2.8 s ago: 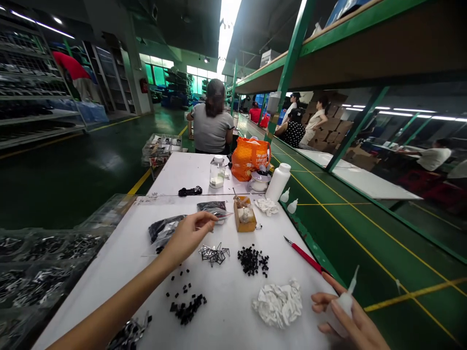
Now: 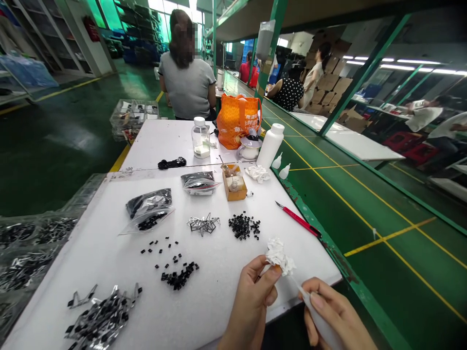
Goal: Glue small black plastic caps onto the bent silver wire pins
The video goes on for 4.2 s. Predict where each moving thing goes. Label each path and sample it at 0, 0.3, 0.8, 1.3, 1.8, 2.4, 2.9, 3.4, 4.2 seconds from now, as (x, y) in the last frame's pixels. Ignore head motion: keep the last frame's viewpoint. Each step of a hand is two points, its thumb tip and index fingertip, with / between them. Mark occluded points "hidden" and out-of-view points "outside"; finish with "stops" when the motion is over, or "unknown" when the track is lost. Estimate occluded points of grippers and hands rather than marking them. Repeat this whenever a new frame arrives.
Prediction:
small white glue bottle with long nozzle: (323, 323) (319, 325) (333, 282) (283, 261) (300, 260) (292, 245) (291, 244) (293, 240) (303, 311)
crumpled white tissue: (279, 259) (278, 259) (277, 267) (248, 271) stops
bent silver wire pin: hidden hidden hidden (176, 305) (184, 311) (180, 320) (179, 309) (175, 307) (217, 319)
left hand: (285, 263)/(283, 265) (284, 262)/(281, 271) (274, 279)/(263, 264) (179, 306)/(176, 275) (170, 299)/(167, 276) (178, 307)/(178, 301) (177, 304)/(175, 292) (171, 305)/(168, 289) (214, 323)/(212, 300)
right hand: (305, 289)/(298, 306) (300, 287)/(292, 308) (330, 263)/(316, 262) (274, 256)/(275, 244) (277, 256)/(284, 242) (281, 239)/(274, 245) (275, 239)/(270, 243) (284, 233)/(275, 240) (316, 321)/(277, 297)

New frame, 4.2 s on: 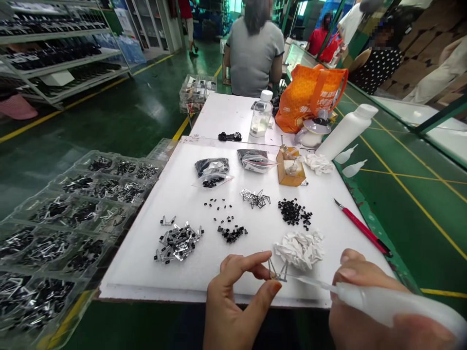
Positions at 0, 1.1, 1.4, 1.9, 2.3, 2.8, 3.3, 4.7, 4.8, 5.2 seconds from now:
small white glue bottle with long nozzle: (398, 309) (393, 307) (392, 306) (398, 310) (392, 309) (407, 310) (404, 306) (377, 258) (328, 225) (244, 212)
bent silver wire pin: (277, 273) (280, 275) (280, 275) (281, 275) (279, 275) (277, 272) (275, 270) (272, 269) (269, 273) (245, 273)
left hand: (275, 275)/(273, 257) (276, 279)/(275, 257) (277, 279)/(276, 259) (277, 278)/(275, 258) (277, 277)/(274, 258) (275, 273)/(270, 258) (274, 272)/(267, 256) (270, 273)/(266, 257) (267, 273)/(263, 258) (243, 270)/(242, 253)
right hand: (429, 328)/(349, 283) (432, 322)/(351, 278) (418, 314)/(346, 279) (416, 328)/(351, 285) (420, 325)/(345, 284) (443, 330)/(366, 288) (449, 323)/(362, 283) (373, 246)/(350, 236) (314, 220)/(315, 210) (235, 219)/(235, 214)

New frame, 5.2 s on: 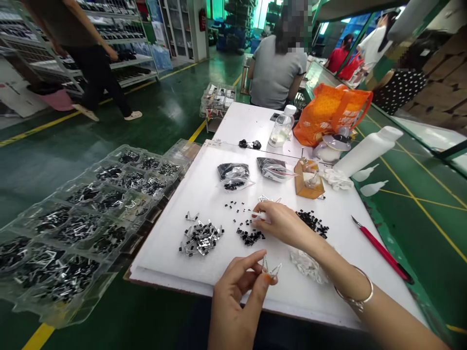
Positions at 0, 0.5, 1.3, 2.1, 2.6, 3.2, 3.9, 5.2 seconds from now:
small white glue bottle with long nozzle: (263, 216) (281, 217) (340, 278) (346, 283) (345, 285) (345, 287) (329, 288) hidden
bent silver wire pin: (271, 271) (276, 270) (278, 263) (284, 266) (288, 266) (294, 270) (303, 274) (293, 279)
small black plastic cap: hidden hidden (324, 260) (328, 265) (329, 270) (323, 269) (299, 279) (289, 268)
left hand: (270, 268)/(268, 253) (279, 264)/(273, 252) (282, 258)/(274, 247) (285, 262)/(279, 250) (288, 264)/(289, 251) (293, 267)/(296, 263) (302, 278)/(307, 267) (295, 262)/(286, 270)
right hand: (255, 222)/(254, 217) (264, 219)/(269, 223) (328, 256)/(315, 251) (333, 263)/(325, 264) (331, 269)/(325, 271) (322, 268)/(321, 270) (299, 274)/(301, 281) unknown

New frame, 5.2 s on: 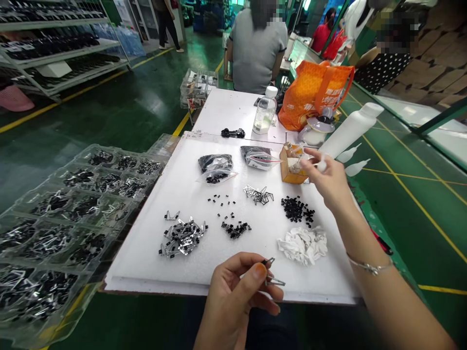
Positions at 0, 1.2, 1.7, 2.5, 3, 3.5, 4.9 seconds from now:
small white glue bottle with long nozzle: hidden (338, 254) (354, 171) (303, 280) (310, 280) (329, 225) (321, 276)
bent silver wire pin: (272, 274) (258, 261) (255, 260) (267, 266) (274, 270) (259, 255) (268, 255)
small black plastic cap: (268, 263) (254, 253) (251, 253) (262, 265) (269, 269) (253, 253) (259, 255)
thin metal needle tool: (298, 161) (283, 244) (321, 154) (299, 160) stops
left hand: (273, 258)/(267, 265) (260, 248)/(255, 255) (257, 249)/(250, 254) (253, 266)/(266, 270) (263, 270)/(277, 257) (262, 249)/(258, 239) (274, 256)/(260, 237)

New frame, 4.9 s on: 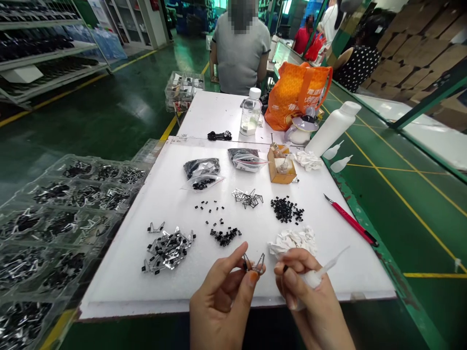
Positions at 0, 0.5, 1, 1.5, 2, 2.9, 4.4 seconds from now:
small white glue bottle with long nozzle: (309, 282) (305, 291) (304, 286) (305, 291) (315, 277) (338, 246) (296, 268)
bent silver wire pin: (255, 265) (267, 276) (269, 276) (265, 275) (249, 263) (242, 265) (260, 275)
small black plastic cap: (246, 266) (259, 279) (262, 282) (258, 277) (240, 265) (234, 268) (252, 279)
small black plastic cap: (285, 268) (276, 279) (275, 277) (272, 272) (257, 262) (251, 264) (267, 272)
thin metal needle tool: (280, 164) (280, 164) (280, 164) (280, 164) (280, 164) (282, 245) (285, 164)
left hand: (260, 266)/(247, 246) (260, 281)/(259, 257) (262, 283)/(267, 262) (261, 281)/(262, 257) (252, 261)/(240, 243) (247, 267)/(237, 251) (257, 278)/(258, 263)
right hand: (285, 267)/(283, 260) (274, 283)/(279, 281) (274, 277)/(281, 275) (272, 275)/(280, 257) unknown

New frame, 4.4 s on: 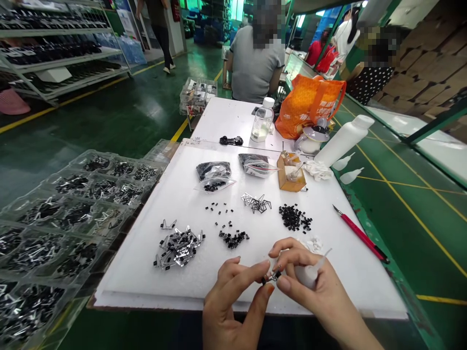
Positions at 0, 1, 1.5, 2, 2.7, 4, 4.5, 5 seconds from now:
small white glue bottle with long nozzle: (307, 274) (308, 283) (342, 273) (346, 253) (339, 247) (379, 282) (386, 276) (361, 252)
bent silver wire pin: (271, 277) (275, 279) (186, 247) hidden hidden hidden hidden hidden
bent silver wire pin: hidden hidden hidden hidden hidden (261, 242) (228, 277) (244, 282)
left hand: (267, 281)/(271, 265) (270, 284)/(277, 272) (193, 255)/(190, 241) (163, 243)/(165, 232) (262, 205)/(263, 195) (260, 240)/(260, 232) (226, 278)/(221, 256) (243, 282)/(233, 263)
right hand: (275, 275)/(276, 275) (276, 275)/(277, 277) (314, 250)/(312, 248) (323, 232)/(321, 234) (321, 230)/(316, 233) (382, 274)/(365, 248) (369, 260)/(354, 259) (353, 240)/(333, 238)

